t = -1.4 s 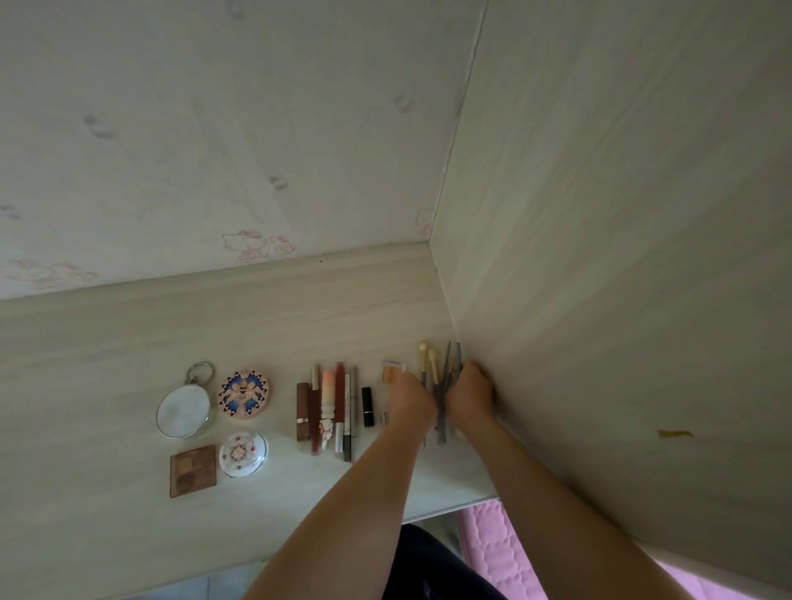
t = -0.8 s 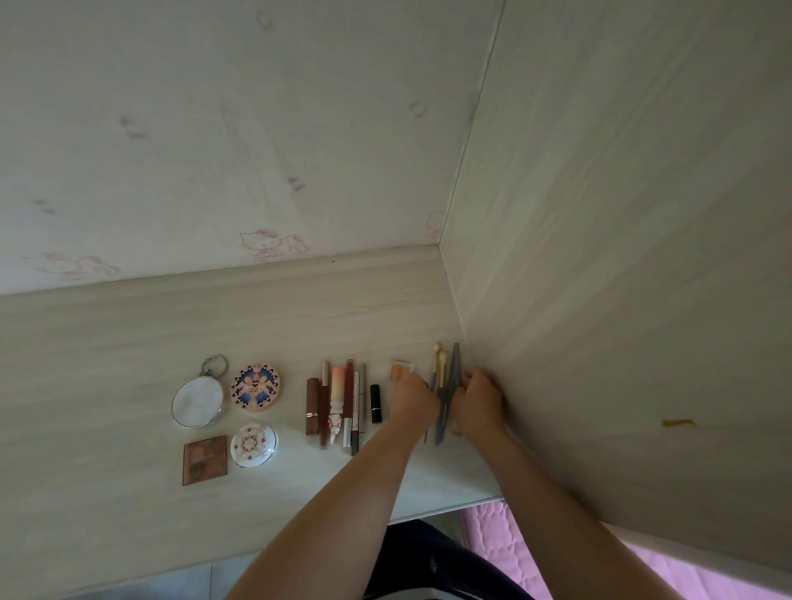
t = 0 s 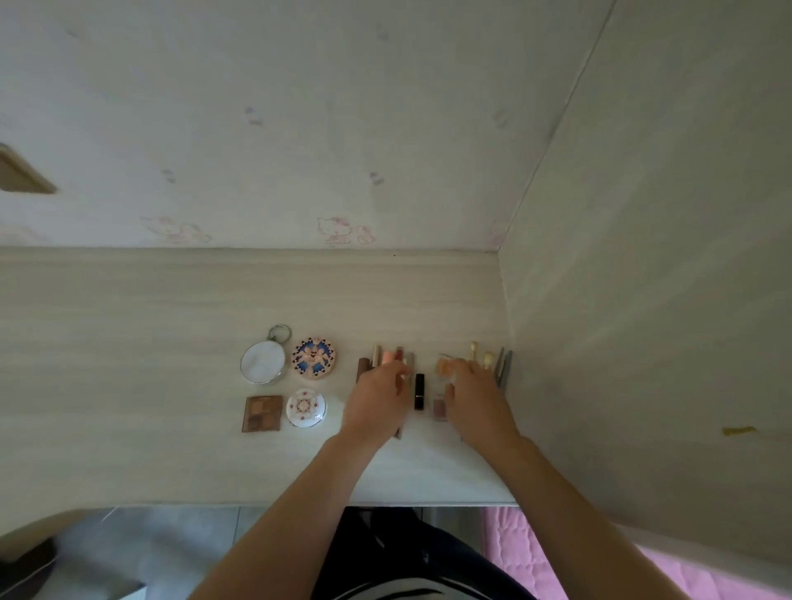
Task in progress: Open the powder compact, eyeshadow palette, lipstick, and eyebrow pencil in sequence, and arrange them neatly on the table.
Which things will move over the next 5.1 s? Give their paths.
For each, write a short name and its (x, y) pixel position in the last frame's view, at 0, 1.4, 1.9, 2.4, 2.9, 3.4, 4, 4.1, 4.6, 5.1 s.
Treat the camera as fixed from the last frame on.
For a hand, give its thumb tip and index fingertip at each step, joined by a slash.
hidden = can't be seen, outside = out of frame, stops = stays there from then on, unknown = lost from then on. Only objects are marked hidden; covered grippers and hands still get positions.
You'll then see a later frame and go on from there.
round white and silver compact with ring: (262, 362) (264, 361) (262, 357) (206, 342) (107, 342) outside (27, 343) (36, 344) (65, 355) (45, 402)
left hand: (402, 375)/(410, 371) (257, 360)/(261, 349) (250, 356)/(250, 345) (204, 343)/(218, 343) (94, 332)/(120, 342) outside/(20, 330) (29, 370)/(55, 325) (44, 373)/(60, 324) (73, 384)/(83, 330) (62, 426)/(60, 375)
right hand: (451, 380)/(448, 364) (256, 376)/(293, 347) (262, 373)/(291, 346) (198, 359)/(219, 327) (104, 353)/(120, 333) outside/(10, 335) (26, 358)/(47, 328) (23, 366)/(45, 327) (62, 378)/(65, 343) (42, 423)/(46, 387)

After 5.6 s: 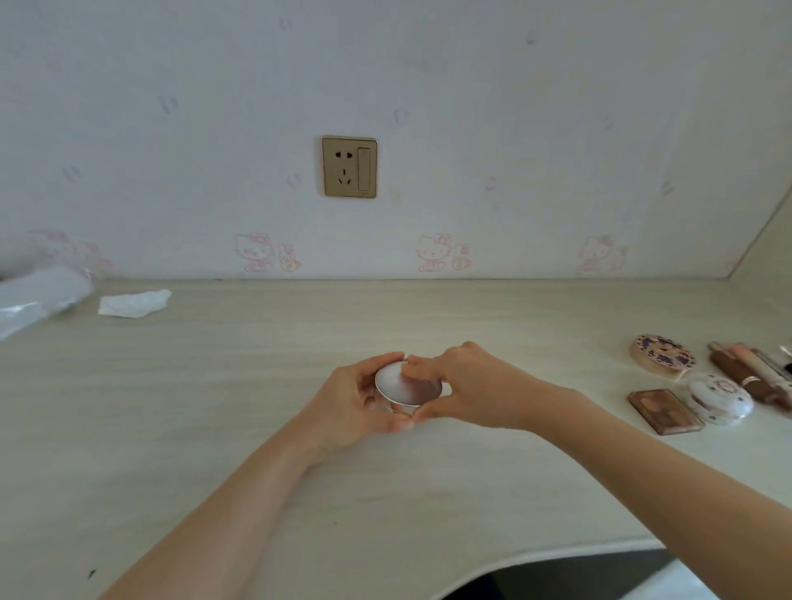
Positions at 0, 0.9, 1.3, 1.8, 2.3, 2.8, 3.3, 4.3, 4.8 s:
round white and silver compact with ring: (407, 386) (405, 378) (403, 380) (402, 378) (400, 390) (397, 400) (399, 402) (397, 397) (395, 395)
left hand: (411, 431)/(406, 360) (400, 414)/(390, 351) (404, 420)/(393, 353) (404, 420)/(398, 356) (413, 434)/(394, 344) (401, 443)/(368, 353) (379, 424)/(384, 409) (383, 433)/(382, 416) (387, 423)/(374, 387)
right hand: (409, 409)/(399, 372) (422, 397)/(426, 388) (402, 415)/(393, 368) (411, 385)/(397, 372) (411, 379)/(385, 366) (406, 394)/(385, 374) (405, 394)/(391, 376) (398, 368)/(382, 360) (410, 413)/(420, 377)

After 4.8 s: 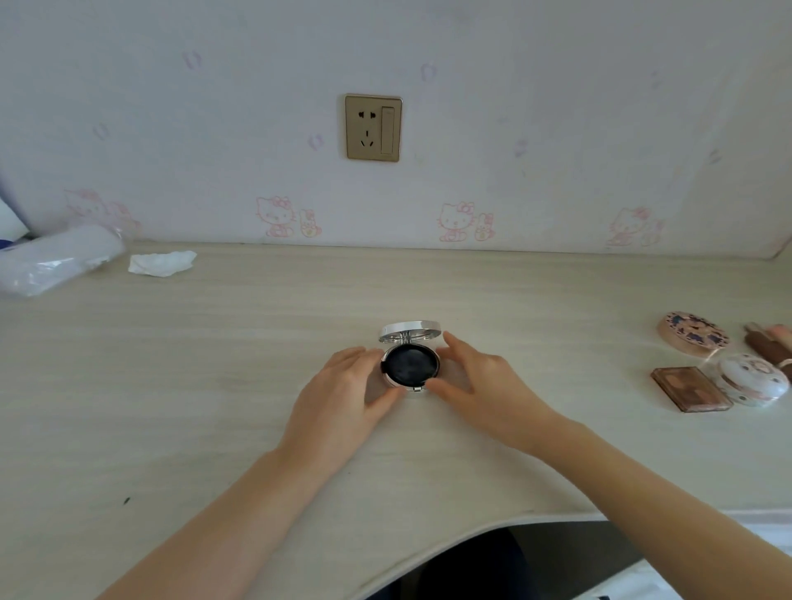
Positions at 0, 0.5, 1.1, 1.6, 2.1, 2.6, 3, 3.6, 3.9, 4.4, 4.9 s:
round white and silver compact with ring: (411, 360) (400, 338) (368, 291) (368, 287) stops
rose-gold compact with blue pattern: (693, 334) (693, 334) (693, 334) (693, 334) (693, 334) (693, 334) (693, 334) (695, 332) (694, 331) (672, 301) (591, 298)
left hand: (402, 385)/(390, 350) (396, 358)/(385, 320) (359, 306)/(356, 285) (361, 300)/(355, 279) (371, 312)/(366, 284) (516, 343)/(518, 324) (609, 341)/(608, 329) (669, 319)/(634, 330) (680, 326)/(645, 326) (644, 299)/(640, 285) (570, 286)/(568, 277)
right hand: (425, 377)/(436, 343) (404, 356)/(420, 315) (370, 299)/(393, 259) (371, 297)/(393, 258) (433, 321)/(435, 288) (591, 352)/(586, 321) (701, 331)/(700, 333) (705, 327)/(748, 348) (704, 327)/(747, 352) (700, 294)/(704, 298) (616, 296)/(607, 285)

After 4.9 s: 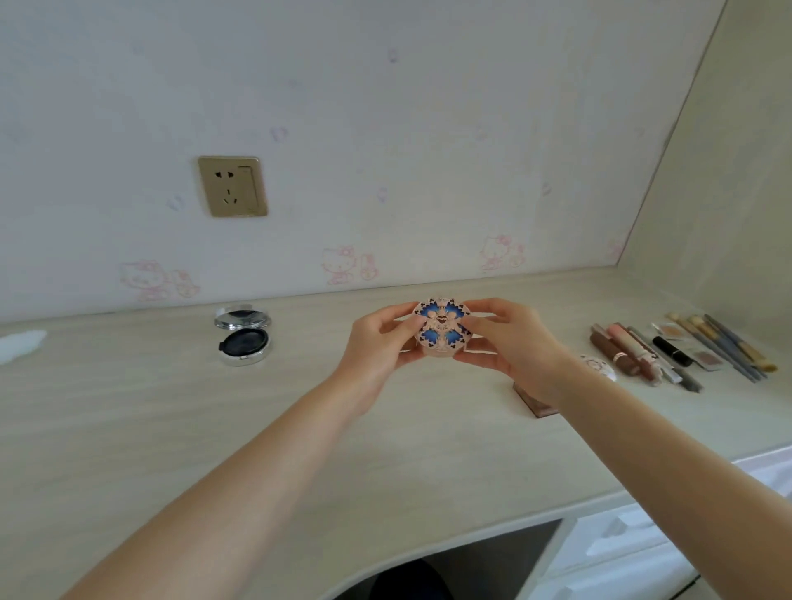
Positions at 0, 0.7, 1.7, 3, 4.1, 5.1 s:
rose-gold compact with blue pattern: (442, 327) (318, 383) (312, 401) (313, 401) (321, 410) (321, 408)
left hand: (422, 318)/(424, 308) (314, 413)/(308, 365) (309, 446)/(300, 380) (322, 441)/(287, 398) (320, 444)/(312, 410) (324, 444)/(319, 406)
right hand: (462, 322)/(455, 312) (342, 373)/(333, 386) (301, 435)/(290, 385) (321, 355)/(307, 364) (314, 356)/(312, 370) (332, 424)/(348, 368)

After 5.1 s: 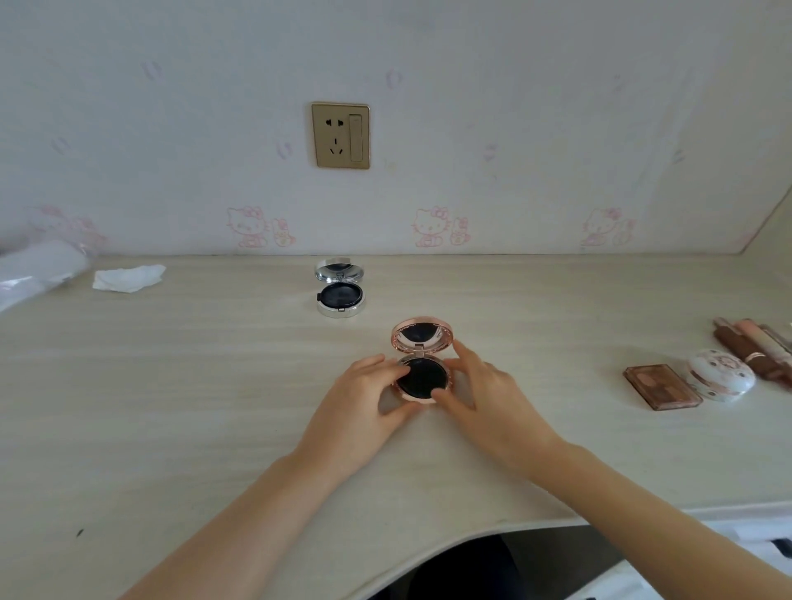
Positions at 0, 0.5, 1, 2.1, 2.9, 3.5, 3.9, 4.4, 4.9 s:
rose-gold compact with blue pattern: (422, 369) (412, 337) (398, 300) (395, 293) stops
small white floral compact: (720, 375) (720, 375) (720, 375) (720, 375) (715, 375) (711, 374) (714, 370) (724, 346) (701, 301)
left hand: (427, 404)/(422, 367) (408, 362)/(405, 343) (385, 323)/(381, 317) (397, 327)/(397, 313) (606, 374)/(606, 355) (660, 385)/(641, 358) (707, 387)/(673, 367) (739, 367)/(704, 337) (719, 321)/(685, 284)
right hand: (432, 386)/(448, 332) (406, 356)/(431, 301) (397, 313)/(400, 294) (445, 320)/(442, 289) (676, 367)/(664, 339) (703, 383)/(680, 338) (706, 368)/(701, 330) (707, 342)/(711, 315) (704, 287)/(694, 289)

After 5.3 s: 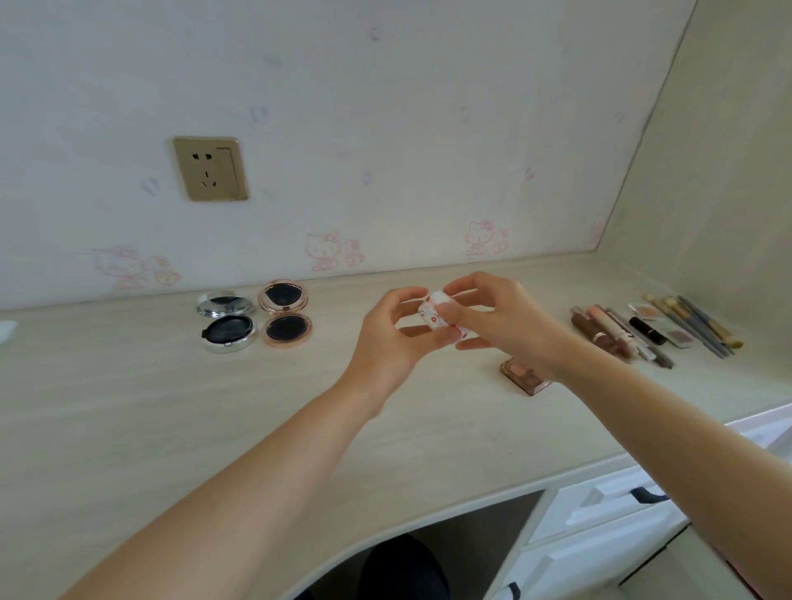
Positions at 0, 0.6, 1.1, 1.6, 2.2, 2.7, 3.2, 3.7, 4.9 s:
small white floral compact: (442, 314) (311, 355) (292, 370) (294, 373) (304, 400) (307, 397) (307, 397) (308, 397) (339, 350)
left hand: (462, 331)/(431, 290) (306, 348)/(327, 339) (291, 375)/(310, 354) (289, 374)/(300, 352) (320, 424)/(310, 390) (319, 427)/(305, 390) (320, 428)/(305, 392) (321, 429)/(305, 393) (336, 366)/(331, 354)
right hand: (439, 303)/(441, 293) (319, 353)/(315, 322) (292, 391)/(292, 345) (306, 364)/(290, 332) (307, 389)/(301, 366) (308, 364)/(305, 357) (308, 364)/(305, 357) (308, 358)/(303, 351) (352, 368)/(361, 326)

